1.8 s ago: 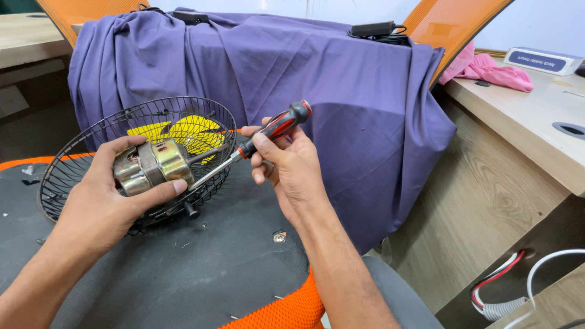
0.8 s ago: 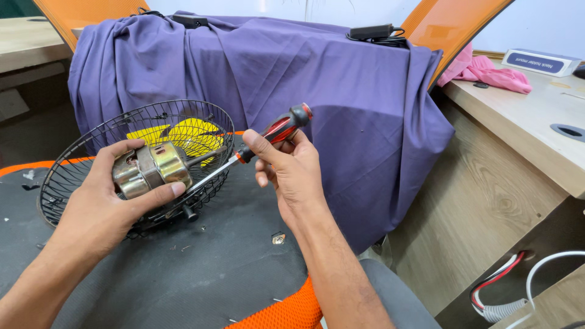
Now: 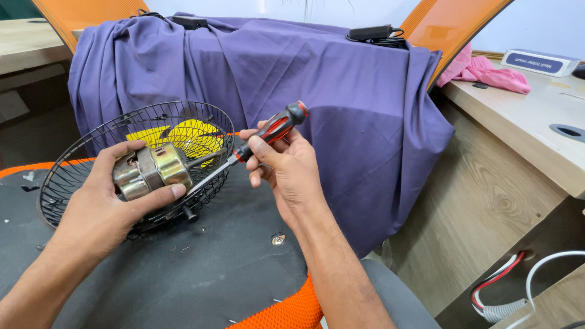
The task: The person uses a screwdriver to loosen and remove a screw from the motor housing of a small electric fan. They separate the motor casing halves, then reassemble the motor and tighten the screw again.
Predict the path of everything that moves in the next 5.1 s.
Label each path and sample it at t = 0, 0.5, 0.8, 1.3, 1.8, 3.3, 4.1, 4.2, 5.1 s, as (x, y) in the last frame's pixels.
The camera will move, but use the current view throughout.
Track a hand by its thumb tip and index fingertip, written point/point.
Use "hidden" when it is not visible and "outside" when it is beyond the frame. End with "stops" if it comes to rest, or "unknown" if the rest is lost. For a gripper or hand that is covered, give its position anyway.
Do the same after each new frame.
red and black screwdriver: (250, 147) (252, 151) (252, 151) (256, 150) (256, 146) (260, 144) stops
right hand: (248, 136)/(262, 128) (255, 136)/(265, 128) (258, 134)/(267, 127) (258, 130)/(269, 128) (279, 123)/(273, 128) (278, 130)/(283, 125) (276, 125)/(285, 125) (277, 126)/(286, 122) (282, 127)/(286, 123)

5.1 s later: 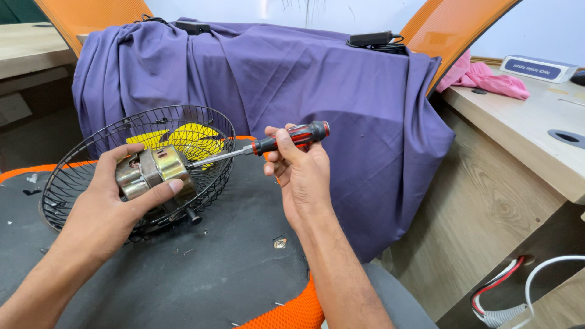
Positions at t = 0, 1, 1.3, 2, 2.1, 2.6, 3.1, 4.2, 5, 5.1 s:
red and black screwdriver: (262, 146) (260, 145) (260, 146) (261, 156) (260, 160) (252, 168) (251, 165) (265, 153) (249, 171) (252, 173)
brass-coloured metal fan motor: (154, 175) (152, 176) (152, 176) (154, 184) (154, 190) (143, 194) (123, 188) (118, 187) (128, 181) (131, 181)
left hand: (176, 185)/(133, 153) (174, 188)/(132, 152) (173, 188)/(131, 153) (179, 199)/(131, 159) (178, 203)/(131, 164) (162, 212)/(113, 169) (135, 222)/(82, 158) (132, 231)/(57, 157) (139, 217)/(88, 154) (142, 218)/(93, 154)
right hand: (283, 130)/(286, 126) (282, 131)/(288, 126) (281, 132)/(289, 126) (286, 138)/(279, 141) (286, 145)/(282, 144) (281, 151)/(274, 155) (286, 147)/(280, 157) (305, 123)/(292, 133) (286, 147)/(274, 157) (289, 149)/(277, 159)

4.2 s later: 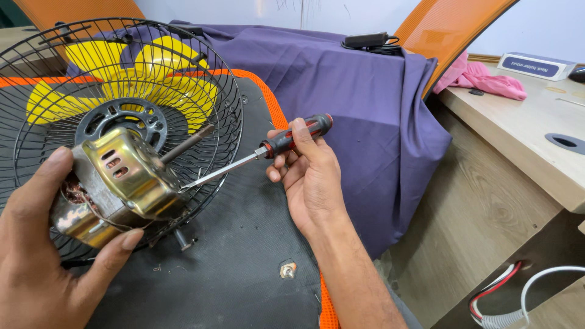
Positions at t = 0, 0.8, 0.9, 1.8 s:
red and black screwdriver: (263, 151) (247, 169) (251, 171) (219, 166)
brass-coloured metal fan motor: (117, 188) (127, 182) (130, 182) (98, 173)
left hand: (133, 232)/(54, 160) (139, 218)/(85, 156) (142, 218)/(90, 156) (108, 183)/(72, 145)
right hand: (303, 119)/(290, 130) (284, 144)/(272, 154) (288, 146)/(275, 156) (254, 148)/(248, 156)

